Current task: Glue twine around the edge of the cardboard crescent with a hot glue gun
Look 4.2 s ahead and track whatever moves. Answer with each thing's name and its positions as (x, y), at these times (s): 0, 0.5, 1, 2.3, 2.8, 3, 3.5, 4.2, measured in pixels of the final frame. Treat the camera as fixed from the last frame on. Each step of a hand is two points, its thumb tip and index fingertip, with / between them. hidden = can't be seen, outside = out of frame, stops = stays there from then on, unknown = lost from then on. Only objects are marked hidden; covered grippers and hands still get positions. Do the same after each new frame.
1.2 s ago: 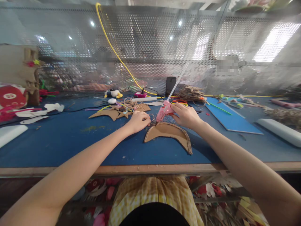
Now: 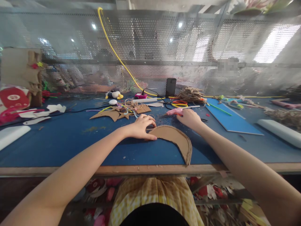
pink hot glue gun: (178, 112) (183, 115) stops
strand of jute twine: (152, 127) (156, 128) stops
left hand: (156, 140)/(155, 129) (157, 131)/(154, 129) (156, 129)/(153, 130) (156, 129)/(152, 129) (156, 129)/(153, 129) (155, 128)/(153, 129) (153, 129)/(153, 130) (153, 129)/(153, 130)
right hand: (179, 116)/(174, 114) (172, 117)/(167, 121) (166, 124)/(162, 128) stops

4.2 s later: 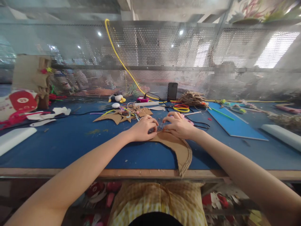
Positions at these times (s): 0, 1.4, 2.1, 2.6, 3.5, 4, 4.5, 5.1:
pink hot glue gun: (186, 120) (180, 117) (175, 108) (167, 114) (166, 115) (166, 115) (166, 115) (178, 115)
cardboard crescent: (178, 144) (176, 140) (177, 136) (177, 136) (177, 137) (177, 137) (177, 136) (178, 142)
strand of jute twine: (159, 131) (155, 129) (155, 126) (154, 126) (155, 127) (156, 127) (155, 128) (157, 129)
right hand: (167, 128)/(163, 131) (179, 120)/(173, 119) (176, 115)/(179, 112) (171, 119)/(173, 117) (172, 119)/(171, 115) (172, 117)/(171, 114) (174, 115)/(169, 112) (181, 118)/(183, 108)

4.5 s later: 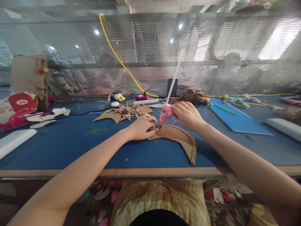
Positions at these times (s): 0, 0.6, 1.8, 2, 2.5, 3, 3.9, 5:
pink hot glue gun: (166, 112) (179, 112) (185, 116) (185, 116) (185, 116) (185, 116) (179, 115) (171, 107)
cardboard crescent: (178, 134) (179, 139) (179, 141) (180, 141) (179, 142) (179, 142) (180, 139) (181, 134)
right hand: (174, 112)/(169, 108) (182, 114)/(184, 104) (168, 126)/(165, 131) (167, 128)/(165, 131) (166, 128)/(162, 132) (167, 127)/(161, 130) (179, 115)/(185, 115) (174, 113)/(176, 108)

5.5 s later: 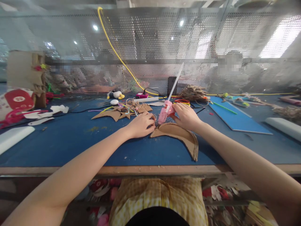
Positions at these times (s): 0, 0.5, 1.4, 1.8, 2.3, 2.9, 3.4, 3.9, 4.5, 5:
pink hot glue gun: (166, 110) (165, 111) (164, 112) (168, 108) (179, 108) (185, 115) stops
cardboard crescent: (180, 132) (180, 132) (180, 132) (180, 132) (183, 142) (182, 146) stops
strand of jute twine: (155, 122) (155, 123) (155, 124) (155, 126) (158, 128) stops
left hand: (155, 126)/(153, 128) (155, 126)/(153, 129) (155, 126)/(153, 130) (158, 134)/(152, 130) (156, 134)/(157, 129) (158, 127)/(157, 129) (157, 128)/(156, 128) (157, 128)/(155, 128) (157, 127)/(156, 127) (159, 131)/(156, 129)
right hand: (169, 115)/(171, 110) (169, 115)/(169, 109) (172, 112)/(167, 108) (174, 110)/(170, 103) (183, 112)/(187, 99) (172, 121)/(167, 128) (169, 126)/(167, 132) (169, 126)/(164, 132) (167, 127)/(164, 131) (166, 120)/(165, 119)

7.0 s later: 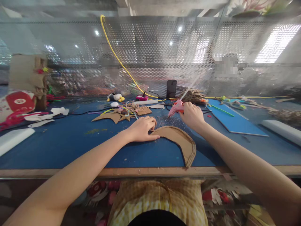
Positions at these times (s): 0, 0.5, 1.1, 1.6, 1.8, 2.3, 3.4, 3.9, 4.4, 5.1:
pink hot glue gun: (178, 107) (175, 104) (168, 110) (166, 113) (165, 113) (165, 114) (165, 114) (167, 113) (179, 109) (183, 116)
left hand: (159, 137)/(151, 133) (159, 135)/(152, 131) (154, 127)/(153, 129) (154, 126)/(153, 128) (154, 126)/(153, 128) (154, 126)/(153, 128) (153, 128)/(154, 130) (153, 129)/(152, 131) (155, 135)/(154, 132) (155, 134)/(153, 132)
right hand: (181, 111)/(183, 108) (181, 108)/(180, 103) (171, 115)/(174, 113) (169, 117)/(171, 115) (169, 117)/(171, 116) (169, 117)/(170, 115) (171, 114)/(168, 111) (173, 114)/(166, 106) (179, 114)/(183, 103) (169, 126)/(162, 130)

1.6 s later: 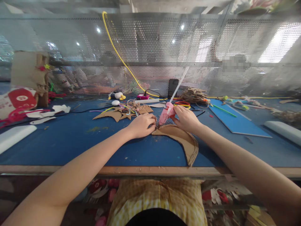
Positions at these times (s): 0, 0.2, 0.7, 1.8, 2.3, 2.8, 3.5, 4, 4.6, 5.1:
pink hot glue gun: (167, 112) (167, 112) (167, 113) (167, 113) (169, 112) (181, 109) (186, 116) stops
left hand: (155, 125)/(154, 127) (155, 125)/(155, 127) (155, 125)/(154, 127) (155, 127)/(155, 129) (154, 128)/(153, 130) (156, 134)/(155, 131) (156, 133)/(154, 131) (155, 129)/(154, 131) stops
right hand: (170, 116)/(172, 115) (170, 116)/(172, 115) (170, 116)/(171, 114) (173, 113)/(170, 110) (174, 113)/(168, 105) (180, 114)/(185, 102) (170, 125)/(163, 129) (167, 128)/(162, 132) (164, 129)/(162, 132) (164, 130)/(160, 133)

